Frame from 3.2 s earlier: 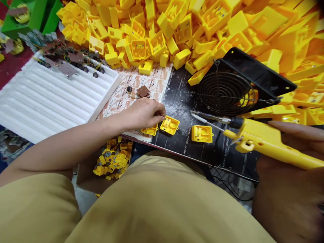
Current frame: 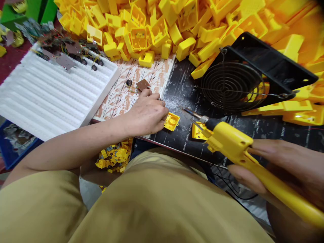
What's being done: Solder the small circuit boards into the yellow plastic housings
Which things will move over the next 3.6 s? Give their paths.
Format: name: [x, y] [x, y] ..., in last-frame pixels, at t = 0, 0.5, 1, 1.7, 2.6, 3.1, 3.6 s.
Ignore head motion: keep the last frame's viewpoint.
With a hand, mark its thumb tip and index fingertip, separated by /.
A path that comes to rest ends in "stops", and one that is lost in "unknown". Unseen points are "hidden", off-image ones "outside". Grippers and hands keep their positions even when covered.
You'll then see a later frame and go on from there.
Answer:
yellow soldering gun: [232, 144] [221, 123] [219, 115] [194, 111] [200, 134] [205, 153] hidden
yellow plastic housing: [172, 122] [172, 122] [156, 127] [141, 127] [141, 127] [141, 127] hidden
yellow plastic housing: [199, 132] [201, 131] [197, 130] [180, 126] [172, 123] stops
left hand: [162, 119]/[158, 121] [161, 119]/[157, 121] [159, 138]/[165, 129] [133, 96]/[134, 97] [159, 115]/[160, 118] [160, 121]/[160, 122] [160, 121]/[159, 123]
right hand: [224, 162]/[237, 143] [202, 144]/[204, 135] [194, 139]/[196, 130] [177, 137]/[179, 123] unknown

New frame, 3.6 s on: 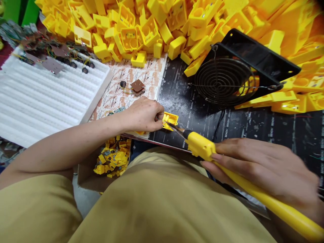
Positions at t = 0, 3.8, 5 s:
yellow plastic housing: hidden [160, 90] [155, 101]
yellow plastic housing: hidden [174, 122] [163, 124]
yellow plastic housing: hidden [179, 101] [192, 134]
left hand: [158, 121]/[157, 123] [167, 125]/[179, 105] [159, 131]/[167, 118]

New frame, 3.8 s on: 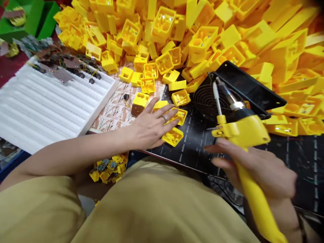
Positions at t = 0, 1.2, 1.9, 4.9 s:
yellow soldering gun: hidden [210, 136] [189, 132] hidden
yellow plastic housing: [160, 107] [158, 137] stops
yellow plastic housing: [173, 136] [162, 138] [158, 140] [174, 141]
yellow plastic housing: [178, 116] [189, 149] [174, 142] [192, 145]
left hand: [166, 139]/[178, 121] [157, 145]/[166, 133] [159, 148]/[155, 126] [148, 135]/[148, 137]

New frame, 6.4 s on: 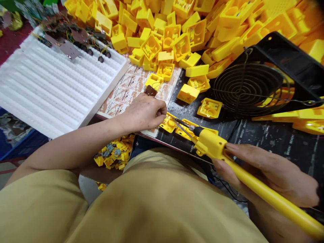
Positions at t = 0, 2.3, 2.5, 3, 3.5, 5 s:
yellow soldering gun: hidden hidden [228, 156] [241, 157] [249, 153] hidden
left hand: [161, 115]/[161, 116] [182, 119]/[178, 121] [184, 119]/[178, 120] [183, 118]/[177, 120] [181, 124]/[181, 114] [177, 123]/[172, 125]

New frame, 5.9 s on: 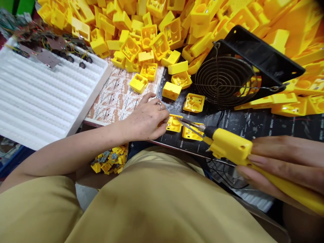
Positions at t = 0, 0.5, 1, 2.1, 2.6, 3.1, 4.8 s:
yellow soldering gun: hidden hidden [193, 124] [193, 113] [200, 131] [209, 154] hidden
yellow plastic housing: [193, 131] [193, 131] [179, 131] [174, 125] stops
left hand: [165, 122]/[160, 125] [162, 134]/[169, 118] [85, 84]/[83, 64] [158, 119]/[160, 119] [162, 125]/[164, 126] stops

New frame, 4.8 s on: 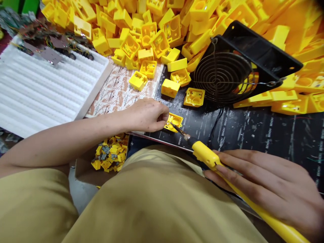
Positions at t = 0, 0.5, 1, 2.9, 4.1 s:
yellow soldering gun: hidden [198, 154] [223, 147] hidden [257, 126]
left hand: [161, 121]/[160, 124] [162, 122]/[161, 123] [162, 121]/[160, 122] [166, 114]/[165, 116] [162, 107]/[161, 112]

